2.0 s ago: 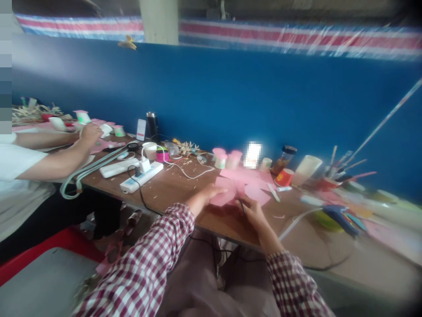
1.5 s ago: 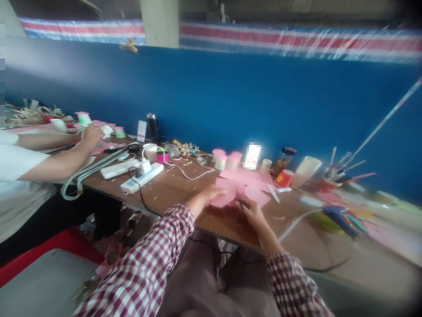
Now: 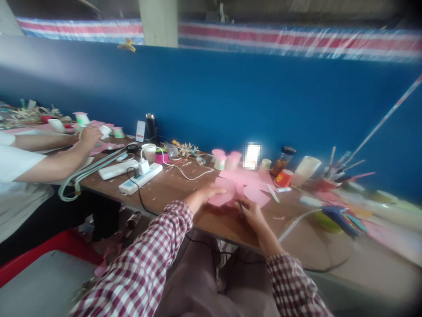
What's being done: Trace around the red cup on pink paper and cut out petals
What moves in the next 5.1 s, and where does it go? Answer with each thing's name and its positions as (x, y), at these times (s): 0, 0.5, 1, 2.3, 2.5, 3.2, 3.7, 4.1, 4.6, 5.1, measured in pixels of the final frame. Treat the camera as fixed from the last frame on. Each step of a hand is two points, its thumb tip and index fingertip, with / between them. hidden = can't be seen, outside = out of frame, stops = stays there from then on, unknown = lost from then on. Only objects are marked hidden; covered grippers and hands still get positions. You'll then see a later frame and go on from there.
pink paper piece: (224, 191) (223, 192) (234, 202) (231, 183) (230, 180) (230, 184) stops
scissors: (239, 203) (243, 202) (252, 195) (261, 195) (258, 192) (245, 200) (248, 200) stops
left hand: (227, 191)/(227, 187) (227, 190)/(226, 189) (241, 199)/(239, 195) unknown
right hand: (235, 203)/(233, 200) (239, 199)/(238, 197) (245, 201)/(246, 194) (256, 192)/(256, 189) (253, 192)/(249, 189) (241, 203)/(236, 200) stops

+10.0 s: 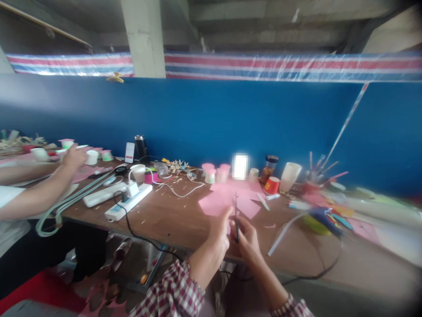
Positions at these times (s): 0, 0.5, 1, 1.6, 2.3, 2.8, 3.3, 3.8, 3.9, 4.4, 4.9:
left hand: (232, 206)/(228, 214) (231, 207)/(229, 213) (231, 208)/(228, 211) (231, 208)/(229, 209) (231, 205)/(230, 208) (227, 201)/(225, 204) (226, 202)/(225, 207) stops
right hand: (231, 221)/(228, 219) (232, 222)/(229, 219) (231, 222)/(228, 221) (232, 222)/(229, 221) (230, 216)/(227, 215) (225, 213)/(224, 211) stops

